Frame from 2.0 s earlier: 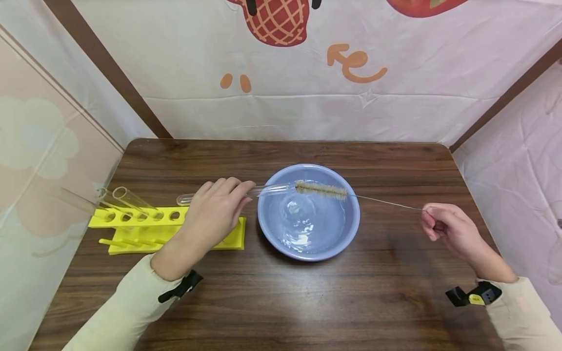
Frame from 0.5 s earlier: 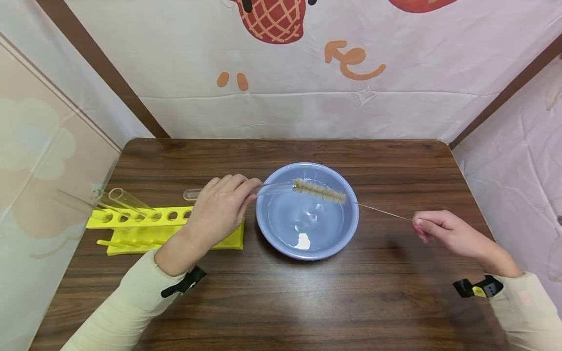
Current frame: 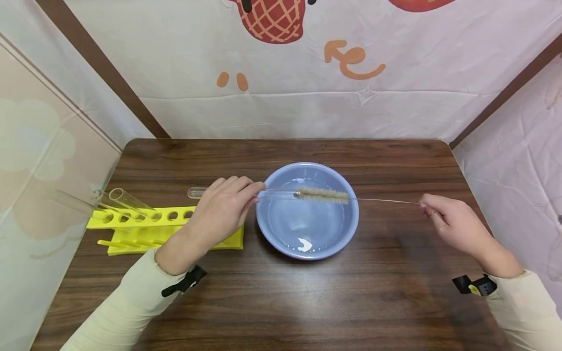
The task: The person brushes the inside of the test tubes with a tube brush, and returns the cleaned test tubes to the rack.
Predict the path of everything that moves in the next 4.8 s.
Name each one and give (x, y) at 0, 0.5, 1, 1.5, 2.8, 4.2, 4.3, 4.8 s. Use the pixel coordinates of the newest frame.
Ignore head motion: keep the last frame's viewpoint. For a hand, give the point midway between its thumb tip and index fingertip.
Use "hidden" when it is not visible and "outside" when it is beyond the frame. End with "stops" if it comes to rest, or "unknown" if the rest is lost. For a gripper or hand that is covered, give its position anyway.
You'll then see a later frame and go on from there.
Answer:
clear glass test tube: (246, 194) (255, 194) (261, 195) (271, 197) (285, 198) (279, 197) (277, 195) (273, 194)
wire-handled tube brush: (359, 199) (350, 199) (338, 197) (322, 198) (298, 199) (313, 198) (315, 198) (328, 197)
left hand: (252, 194) (261, 194) (267, 194) (277, 196) (291, 198) (284, 197) (283, 196) (278, 194)
right hand: (411, 212) (404, 209) (394, 206) (380, 204) (355, 208) (367, 203) (371, 203) (387, 202)

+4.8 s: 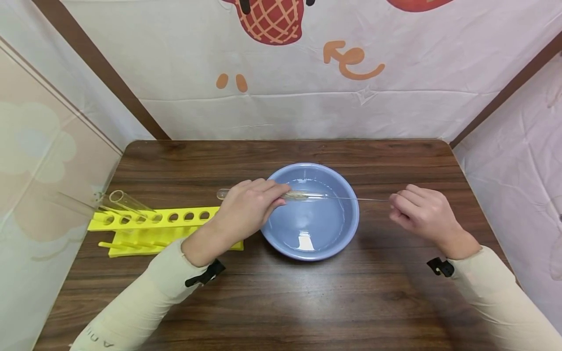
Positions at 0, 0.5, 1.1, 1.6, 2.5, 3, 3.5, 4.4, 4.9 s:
clear glass test tube: (273, 195) (271, 195) (268, 195) (265, 196) (261, 198) (261, 198) (260, 199) (261, 196) (260, 194)
wire-handled tube brush: (328, 198) (339, 197) (347, 196) (355, 197) (362, 199) (365, 200) (367, 201) (367, 196) (363, 193)
left hand: (278, 195) (275, 194) (271, 195) (268, 196) (265, 197) (264, 198) (264, 199) (265, 196) (265, 195)
right hand: (386, 202) (399, 201) (408, 200) (415, 200) (421, 204) (425, 204) (428, 205) (430, 201) (424, 200)

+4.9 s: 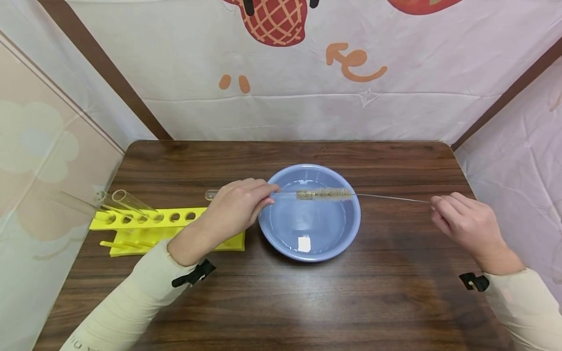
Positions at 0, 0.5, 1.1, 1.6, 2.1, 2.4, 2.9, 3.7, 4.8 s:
clear glass test tube: (262, 195) (268, 196) (273, 196) (283, 201) (282, 199) (281, 198) (286, 201) (282, 200) (272, 197)
wire-handled tube brush: (364, 195) (350, 197) (333, 201) (309, 203) (297, 200) (296, 199) (299, 202) (310, 203) (342, 201)
left hand: (267, 195) (272, 196) (278, 197) (289, 202) (288, 200) (286, 200) (291, 203) (287, 202) (275, 199)
right hand: (426, 202) (411, 202) (387, 205) (365, 205) (352, 207) (348, 212) (357, 216) (365, 213) (401, 207)

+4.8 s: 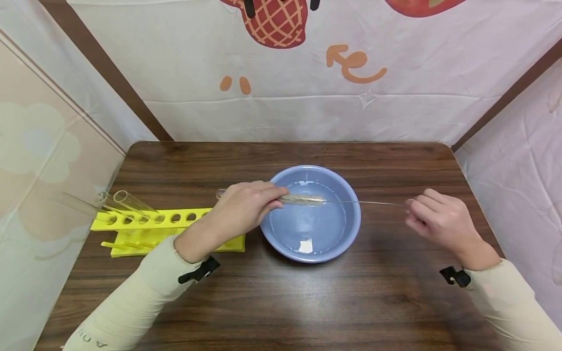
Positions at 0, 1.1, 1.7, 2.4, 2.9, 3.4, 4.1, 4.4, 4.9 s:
clear glass test tube: (272, 198) (266, 199) (264, 198) (263, 199) (260, 198) (260, 199) (261, 197) (268, 198) (271, 199)
wire-handled tube brush: (342, 202) (354, 203) (363, 202) (366, 204) (363, 202) (364, 206) (360, 202) (343, 203) (325, 201)
left hand: (275, 199) (269, 200) (267, 199) (265, 200) (263, 200) (263, 201) (265, 199) (273, 201) (275, 200)
right hand: (401, 208) (415, 204) (421, 205) (426, 206) (423, 204) (421, 213) (413, 214) (398, 213) (377, 209)

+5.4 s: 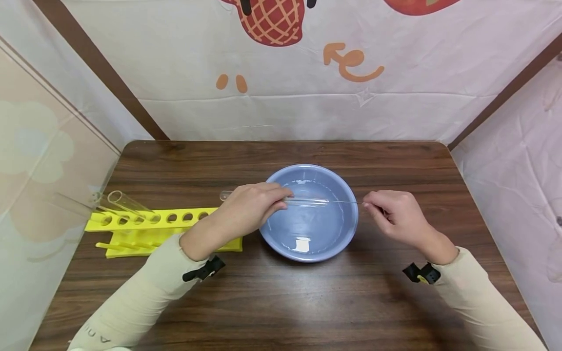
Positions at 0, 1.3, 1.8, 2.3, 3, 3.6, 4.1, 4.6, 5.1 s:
clear glass test tube: (275, 200) (278, 199) (273, 199) (268, 197) (265, 196) (263, 196) (261, 195) (258, 194) (256, 194)
wire-handled tube brush: (301, 201) (294, 201) (304, 202) (319, 200) (332, 199) (339, 199) (342, 198) (348, 197) (354, 197)
left hand: (280, 202) (282, 203) (276, 202) (272, 200) (268, 198) (266, 196) (263, 196) (262, 197) (258, 196)
right hand: (352, 206) (351, 214) (360, 211) (374, 207) (392, 205) (396, 199) (401, 197) (406, 198) (413, 197)

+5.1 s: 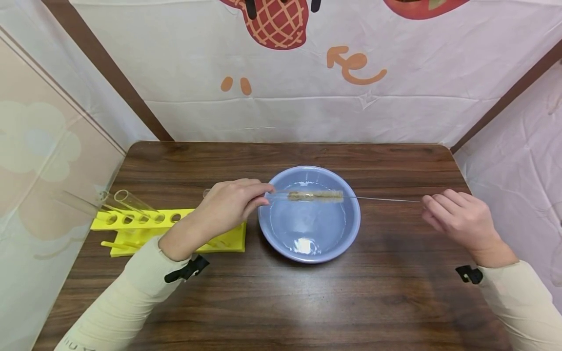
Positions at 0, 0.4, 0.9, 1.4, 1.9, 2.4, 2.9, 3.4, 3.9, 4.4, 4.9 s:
clear glass test tube: (259, 195) (257, 195) (257, 195) (257, 194) (256, 193) (255, 193) (255, 193) (250, 193) (249, 192) (242, 183) (220, 176)
wire-handled tube brush: (357, 198) (360, 198) (363, 197) (364, 197) (366, 196) (367, 197) (367, 196) (381, 180) (382, 183) (370, 197) (364, 203)
left hand: (261, 196) (260, 195) (259, 195) (259, 196) (258, 195) (257, 195) (257, 195) (252, 195) (251, 193) (239, 185) (213, 180)
right hand: (415, 199) (418, 199) (421, 200) (421, 201) (423, 202) (423, 204) (424, 203) (436, 202) (437, 204) (419, 214) (411, 219)

